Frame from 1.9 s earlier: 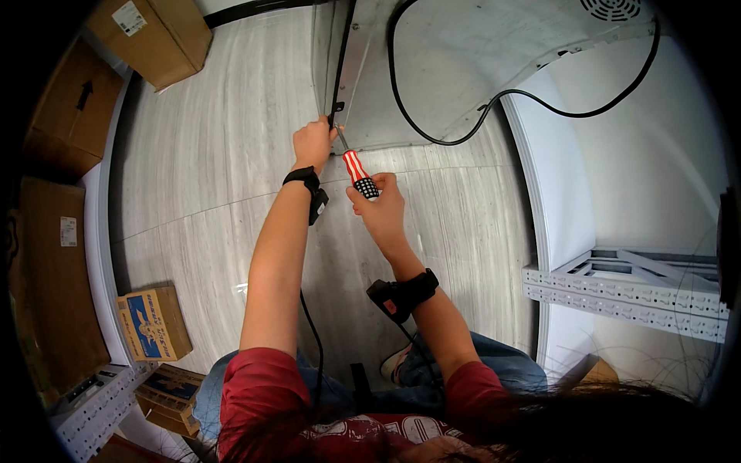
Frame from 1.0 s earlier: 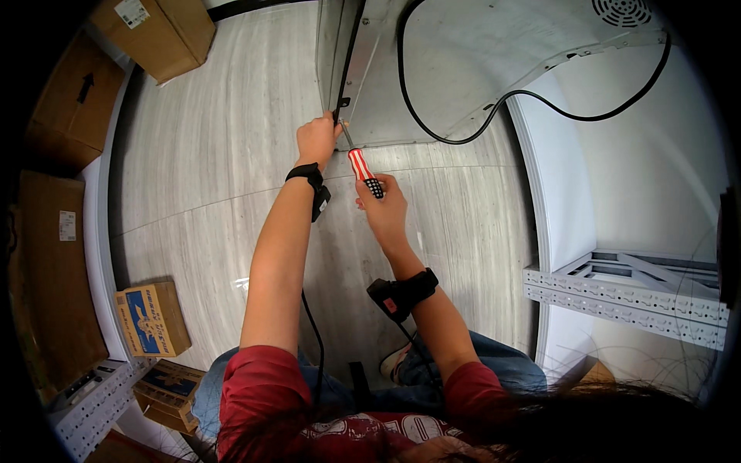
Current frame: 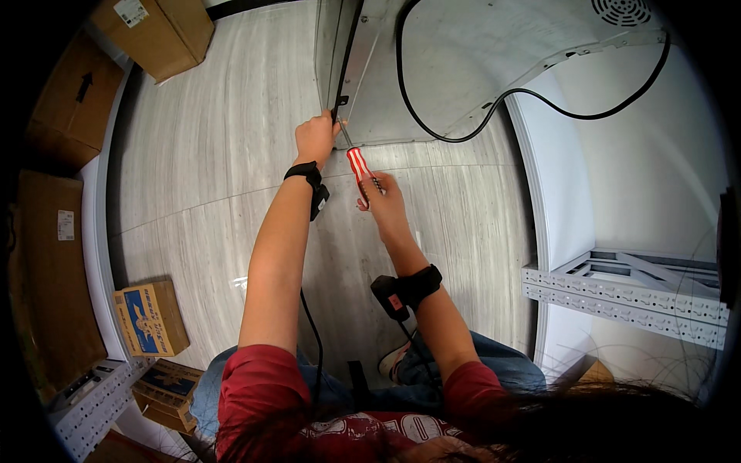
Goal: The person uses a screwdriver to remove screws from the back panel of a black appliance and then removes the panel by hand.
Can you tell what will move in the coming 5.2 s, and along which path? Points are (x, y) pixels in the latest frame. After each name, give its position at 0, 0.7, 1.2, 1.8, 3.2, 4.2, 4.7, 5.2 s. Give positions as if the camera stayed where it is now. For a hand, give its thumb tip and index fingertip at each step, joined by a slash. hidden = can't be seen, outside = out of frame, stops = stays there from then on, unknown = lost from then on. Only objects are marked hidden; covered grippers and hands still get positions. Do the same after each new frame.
screwdriver with red and white stars-and-stripes handle: (358, 163) (354, 163) (358, 162) (356, 162) (359, 162) (359, 172) (439, 172) hidden
left hand: (339, 123)/(326, 122) (343, 123)/(325, 124) (344, 123)/(325, 124) (340, 123)/(325, 123) (353, 144)/(357, 156) (358, 160)/(354, 162) (438, 156)/(432, 142) unknown
right hand: (362, 176)/(369, 176) (358, 179)/(368, 180) (354, 181)/(371, 179) (364, 174)/(372, 179) (356, 177)/(372, 172) (352, 192)/(366, 184) (425, 189)/(434, 177) unknown

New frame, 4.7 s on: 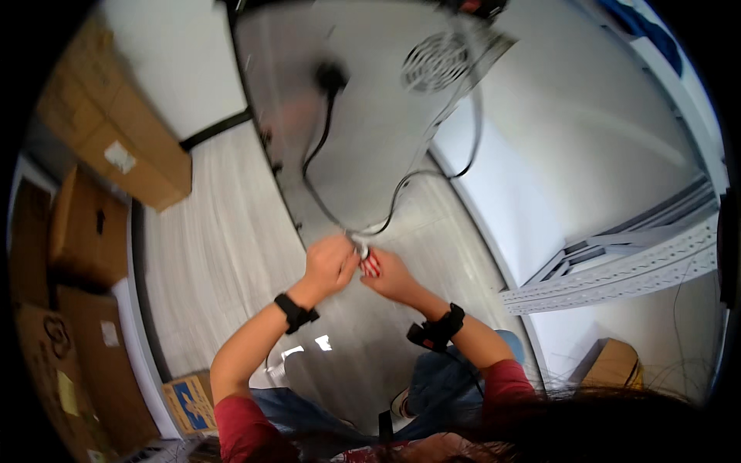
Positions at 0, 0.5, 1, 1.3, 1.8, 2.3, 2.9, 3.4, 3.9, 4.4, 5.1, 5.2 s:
screwdriver with red and white stars-and-stripes handle: (369, 262) (689, 184) hidden (706, 172) (701, 168) (704, 164) (706, 161) (695, 132) (597, 82) (354, 247) (321, 249) (325, 266)
left hand: (358, 257)/(351, 250) (707, 171)/(708, 161) unknown
right hand: (363, 276)/(367, 266) (686, 178)/(684, 196) unknown

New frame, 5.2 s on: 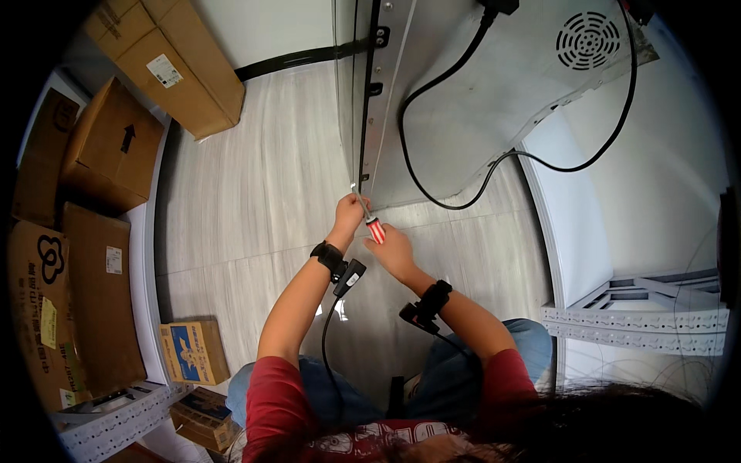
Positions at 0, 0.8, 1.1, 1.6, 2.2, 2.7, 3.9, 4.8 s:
screwdriver with red and white stars-and-stripes handle: (375, 230) (380, 245) (381, 244) (380, 244) (376, 244) (376, 251) (376, 244) (379, 241)
left hand: (364, 198)/(367, 201) (356, 195)/(362, 195) (359, 195)/(364, 197) (360, 197)/(365, 200) (357, 197)/(363, 201) (363, 216)/(369, 218) (368, 223)/(373, 227) (375, 233)/(379, 241)
right hand: (365, 239)/(379, 237) (371, 255)/(386, 251) (372, 253)/(387, 251) (370, 253)/(386, 252) (366, 254)/(381, 253) (366, 260)/(377, 262) (365, 253)/(377, 253) (378, 255)/(390, 246)

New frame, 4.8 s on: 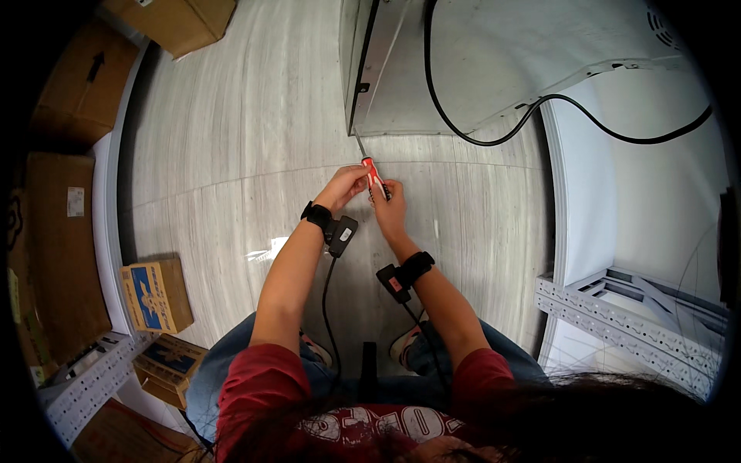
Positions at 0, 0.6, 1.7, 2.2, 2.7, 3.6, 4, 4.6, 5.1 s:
left hand: (369, 163)/(373, 173) (369, 159)/(370, 168) (373, 154)/(370, 172) (372, 158)/(367, 176) (375, 156)/(376, 174) (374, 156)/(375, 173) (371, 176)/(371, 157) (370, 178)/(376, 163) (362, 179)/(370, 159)
right hand: (368, 189)/(385, 181) (374, 183)/(384, 184) (370, 180)/(387, 175) (370, 181)/(384, 179) (374, 180)/(388, 175) (379, 178)/(397, 173) (377, 177)/(391, 176) (374, 180)/(391, 173) (368, 180)/(376, 180)

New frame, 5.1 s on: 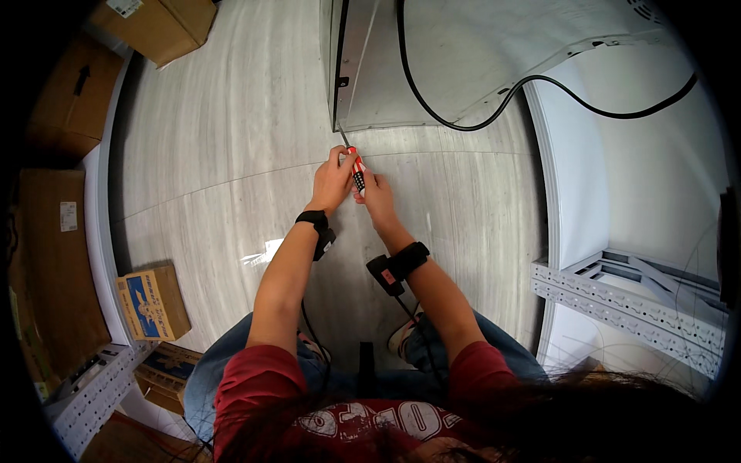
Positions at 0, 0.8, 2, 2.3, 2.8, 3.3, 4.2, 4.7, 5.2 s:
screwdriver with red and white stars-and-stripes handle: (355, 166) (361, 163) (358, 166) (361, 166) (357, 164) (364, 159) (401, 157) (472, 168) (486, 182)
left hand: (350, 174)/(357, 153) (353, 169)/(360, 152) (352, 172)/(359, 157) (354, 170)/(361, 157) (352, 172)/(362, 154) (356, 166)/(361, 151) (375, 152)/(379, 144) (456, 156)/(448, 156) (460, 143)/(465, 143)
right hand: (357, 173)/(365, 174) (362, 173)/(376, 169) (356, 176)/(364, 176) (357, 177)/(370, 174) (357, 173)/(374, 169) (360, 167)/(376, 160) (393, 167)/(391, 174) (455, 176)/(460, 181) (472, 198)/(481, 195)

